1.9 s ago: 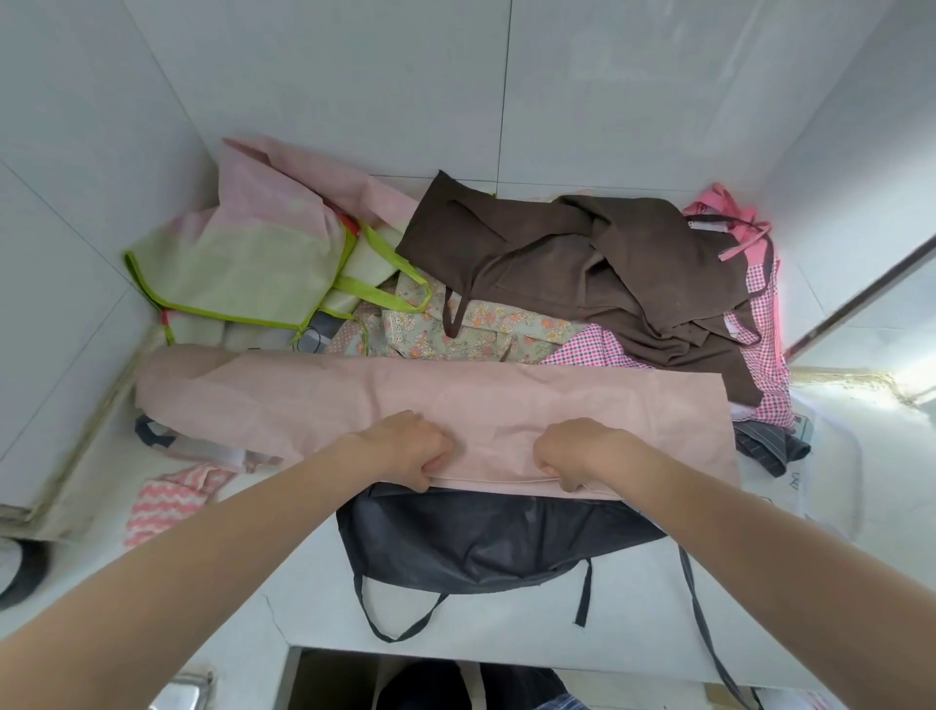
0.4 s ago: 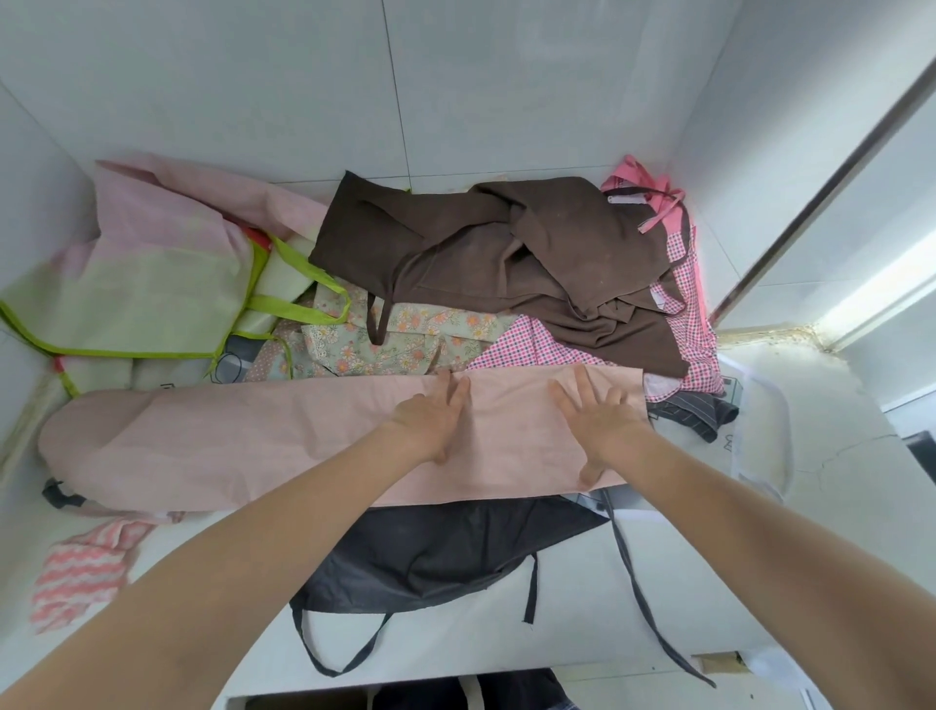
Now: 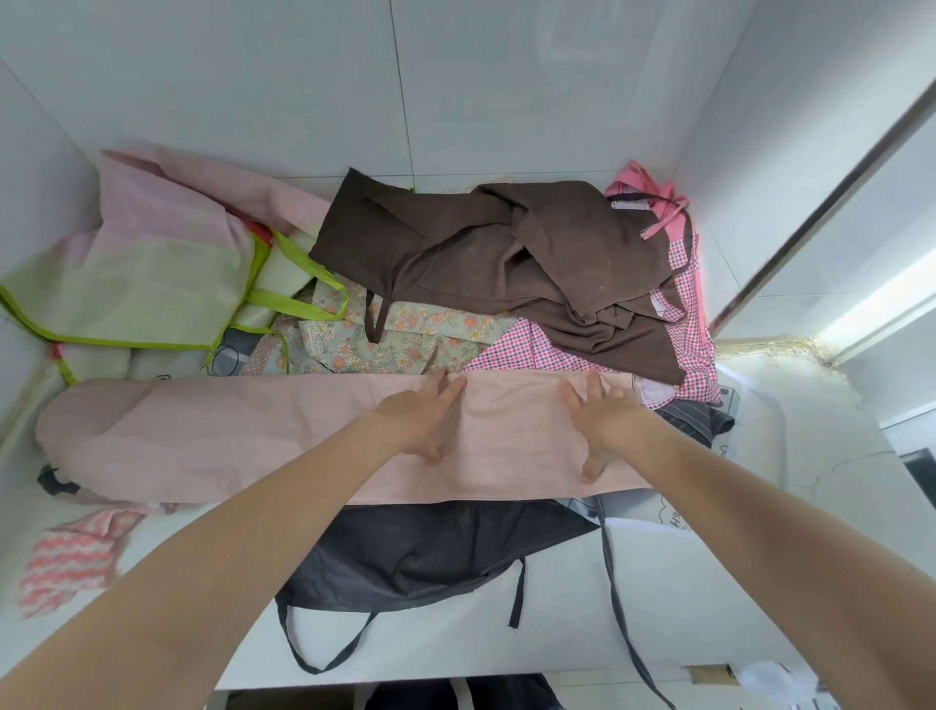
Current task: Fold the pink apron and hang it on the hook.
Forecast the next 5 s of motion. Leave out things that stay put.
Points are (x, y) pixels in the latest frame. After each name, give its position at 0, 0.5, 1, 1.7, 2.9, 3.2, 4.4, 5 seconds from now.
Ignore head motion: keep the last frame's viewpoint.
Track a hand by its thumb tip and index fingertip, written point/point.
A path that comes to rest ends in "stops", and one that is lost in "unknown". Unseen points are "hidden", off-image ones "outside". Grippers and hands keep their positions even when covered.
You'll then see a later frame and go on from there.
pink apron with blue strap: (358, 433) (384, 445) (421, 439) (415, 452) (306, 362) (299, 370) (293, 386) (279, 385)
left hand: (436, 453)/(461, 369) (453, 384)/(452, 392) (451, 377)/(458, 378) (264, 389)/(262, 394) (266, 408)/(271, 382) (267, 430)/(271, 436) (328, 556)/(307, 533) (351, 574)/(311, 542)
right hand: (583, 471)/(571, 376) (585, 375)/(579, 382) (467, 384)/(462, 384) (315, 410)/(315, 403) (388, 387)/(393, 378) (386, 406)/(394, 397) (415, 518)/(434, 486) (412, 599)/(378, 565)

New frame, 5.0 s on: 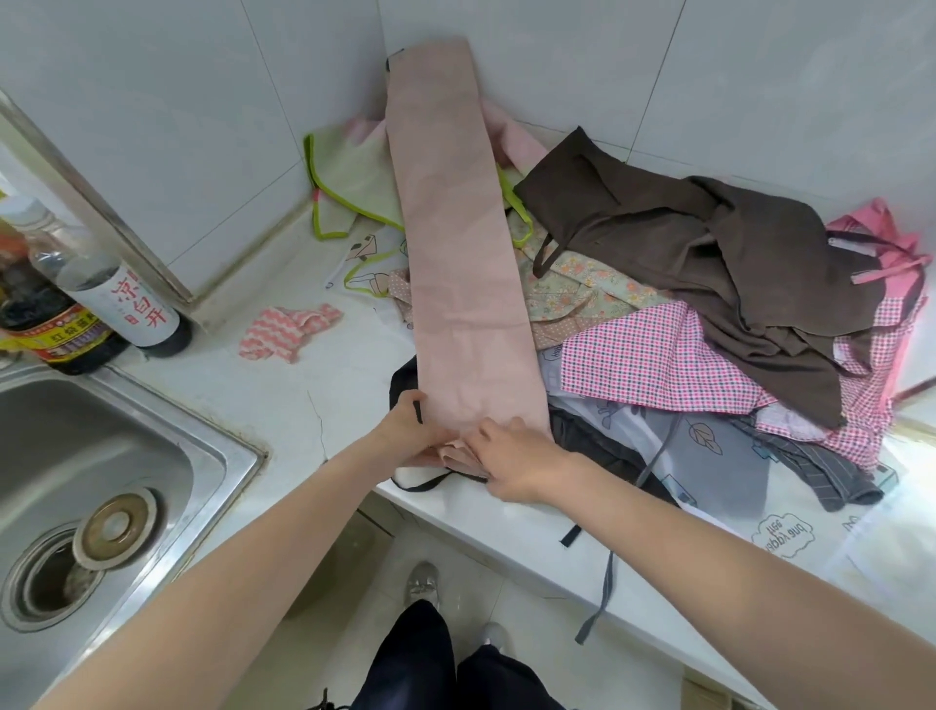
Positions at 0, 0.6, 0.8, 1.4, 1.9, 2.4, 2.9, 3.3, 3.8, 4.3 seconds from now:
pink apron with blue strap: (464, 263) (455, 262) (454, 261) (450, 260) (448, 261) (447, 261) (445, 249) (447, 269) (446, 267) (446, 252)
left hand: (452, 432)/(430, 397) (424, 445)/(423, 445) (420, 406)/(408, 447) (410, 370)/(411, 415) (402, 378)/(402, 419) (444, 446)/(450, 386) (393, 376)/(388, 401) (378, 381)/(377, 401) (453, 423)/(442, 385) (395, 385)/(413, 351)
right hand: (489, 477)/(470, 441) (477, 413)/(491, 421) (518, 416)/(517, 416) (529, 385)/(520, 388) (528, 382)/(525, 384) (484, 386)/(488, 352) (509, 385)/(508, 383) (496, 377)/(502, 406) (479, 399)/(483, 361) (493, 392)/(482, 364)

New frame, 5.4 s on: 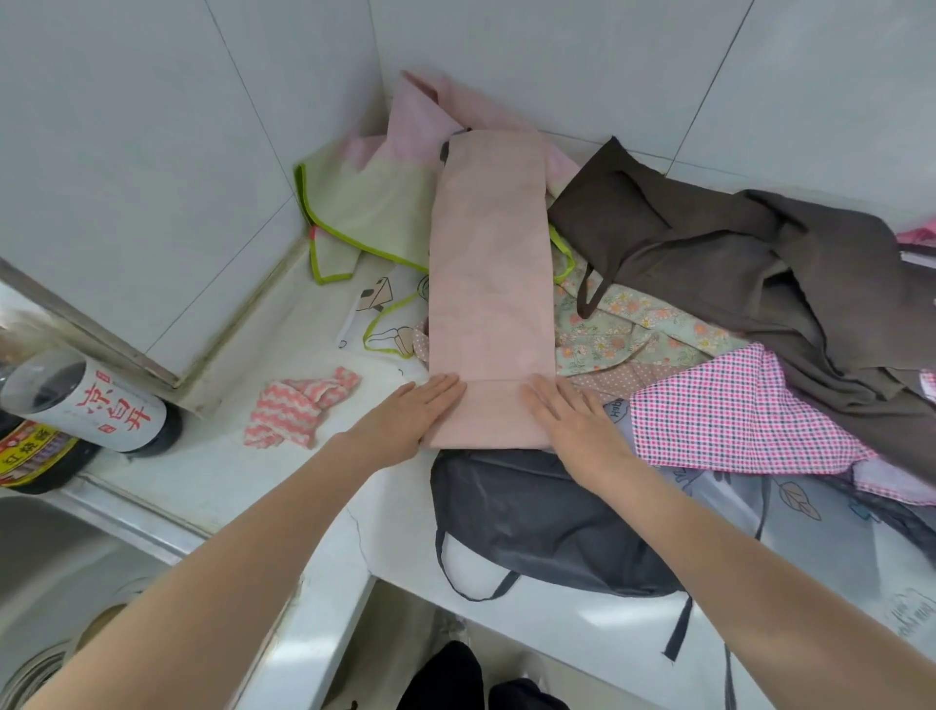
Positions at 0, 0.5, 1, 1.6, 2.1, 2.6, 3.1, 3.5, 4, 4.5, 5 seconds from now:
pink apron with blue strap: (491, 296) (491, 283) (492, 316) (493, 315) (504, 311) (506, 357) (499, 357) (501, 349) (504, 369) (497, 357) (487, 387)
left hand: (409, 417)/(460, 371) (439, 382)/(431, 395) (405, 418)/(425, 367) (426, 406)/(470, 356) (430, 363)/(436, 369) (435, 387)/(468, 349) (422, 411)/(467, 359) (432, 376)/(440, 377) (455, 433)/(473, 364) (478, 369)/(470, 367) (469, 336)/(448, 353)
right hand: (571, 434)/(530, 373) (544, 396)/(540, 395) (531, 390)/(539, 403) (496, 439)/(491, 367) (525, 366)/(527, 357) (522, 395)/(528, 394) (522, 447)/(532, 369) (541, 374)/(545, 384) (538, 383)/(557, 380) (515, 373)/(515, 357) (497, 389)/(514, 363)

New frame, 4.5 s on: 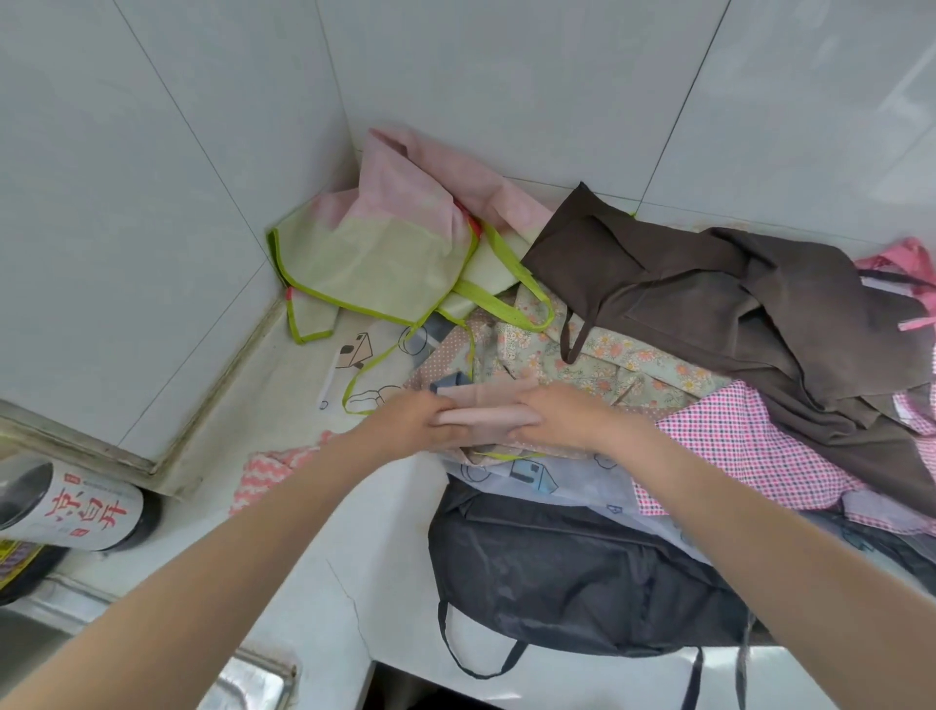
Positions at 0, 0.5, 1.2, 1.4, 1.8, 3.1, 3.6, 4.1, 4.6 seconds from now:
pink apron with blue strap: (486, 413) (478, 443) (478, 447) (487, 433) (492, 440) (501, 418) (494, 398) (505, 337) (529, 374)
left hand: (468, 427)/(459, 424) (456, 391)/(436, 412) (468, 425)/(457, 428) (468, 391)/(464, 405) (479, 376)/(463, 368) (492, 387)/(474, 372) (467, 352)/(472, 353) (450, 279)/(431, 275) (478, 363)/(467, 377)
right hand: (505, 430)/(503, 410) (488, 446)/(503, 414) (522, 413)/(498, 407) (570, 419)/(516, 403) (581, 404)/(523, 392) (575, 399)/(554, 387) (560, 368)/(530, 365) (568, 364)/(558, 346) (602, 370)/(591, 352)

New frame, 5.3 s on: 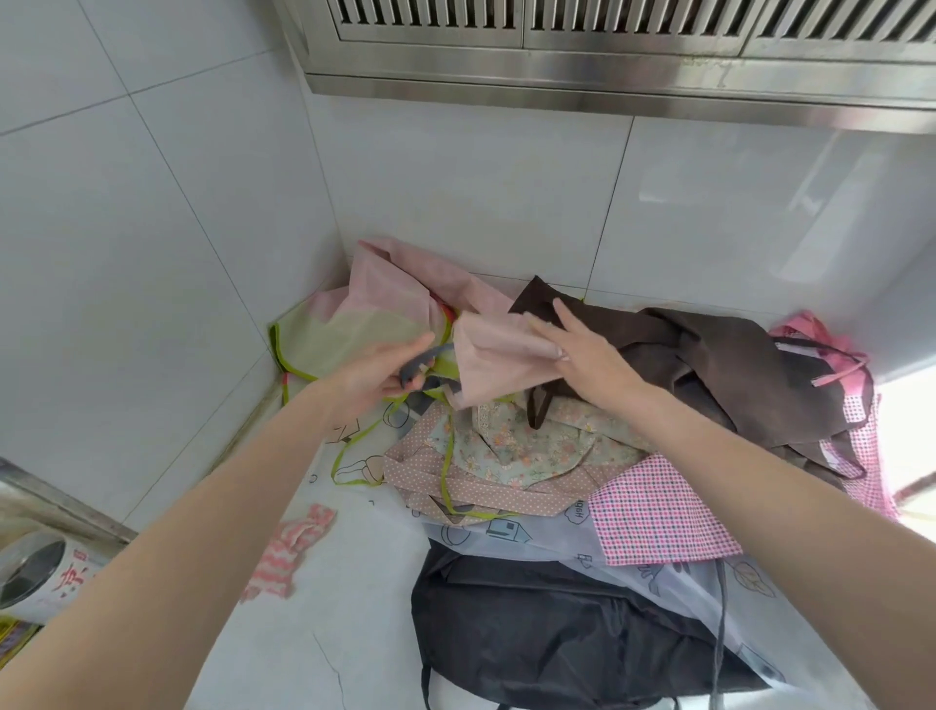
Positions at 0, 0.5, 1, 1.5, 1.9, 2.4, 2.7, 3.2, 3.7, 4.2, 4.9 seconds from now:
pink apron with blue strap: (502, 357) (465, 353) (491, 512) (497, 524) (492, 521) (508, 519) (516, 529) (518, 548) (515, 540) (512, 524) (523, 523)
left hand: (440, 332)/(435, 365) (403, 327)/(458, 345) (424, 492)/(442, 475) (427, 463)/(441, 465) (454, 475)/(435, 490) (435, 505)/(419, 501) (409, 429)/(399, 435) (349, 312)/(367, 315) (469, 544)/(448, 547) (475, 529)/(466, 518) (486, 506)/(506, 505)
right hand: (555, 347)/(524, 313) (530, 356)/(507, 344) (519, 551)/(492, 512) (492, 481)/(484, 488) (494, 546)/(478, 484) (522, 505)/(479, 469) (532, 514)/(505, 509) (532, 533)/(508, 505) (478, 474)/(486, 487) (489, 451)/(486, 460) (495, 447)/(485, 452)

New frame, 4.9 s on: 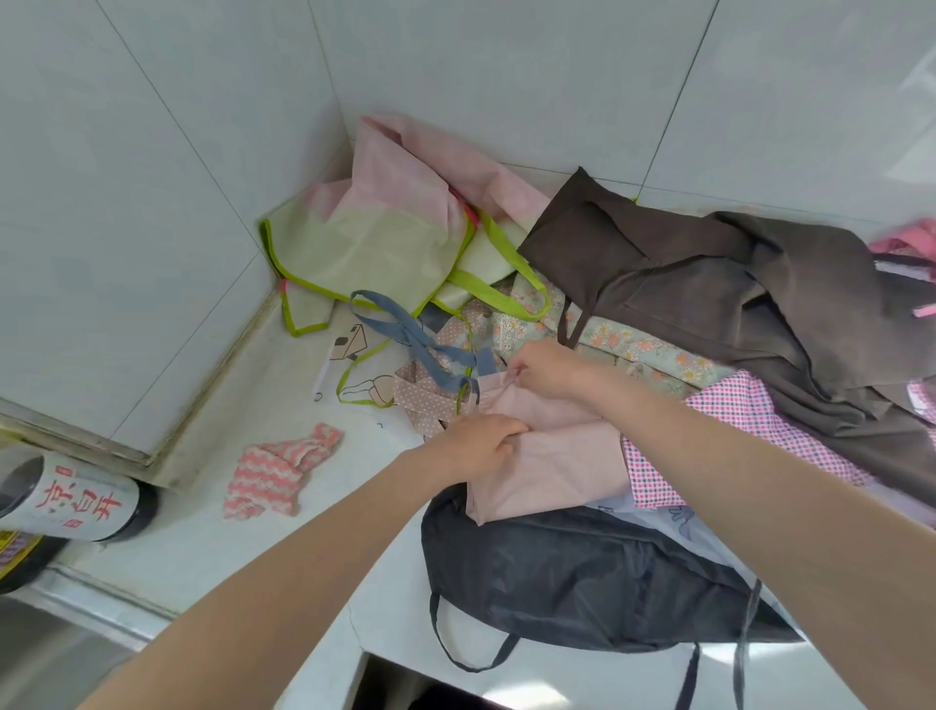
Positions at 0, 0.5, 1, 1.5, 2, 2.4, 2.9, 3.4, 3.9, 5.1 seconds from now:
pink apron with blue strap: (544, 457) (534, 451) (527, 450) (521, 449) (516, 422) (507, 422) (533, 464) (602, 275) (638, 258) (688, 37)
left hand: (505, 438)/(527, 436) (499, 423)/(503, 421) (490, 463)/(491, 443) (498, 526)/(511, 436) (472, 416)/(466, 428) (422, 378)/(426, 357) (490, 409)/(482, 401) (522, 300)/(525, 337) (627, 257)/(606, 207) outside
right hand: (518, 374)/(506, 378) (511, 360)/(513, 339) (537, 443)/(538, 433) (540, 499)/(520, 432) (536, 414)/(547, 382) (513, 419)/(511, 406) (537, 441)/(527, 443) (610, 284)/(596, 274) (641, 233)/(615, 206) (779, 2)/(754, 11)

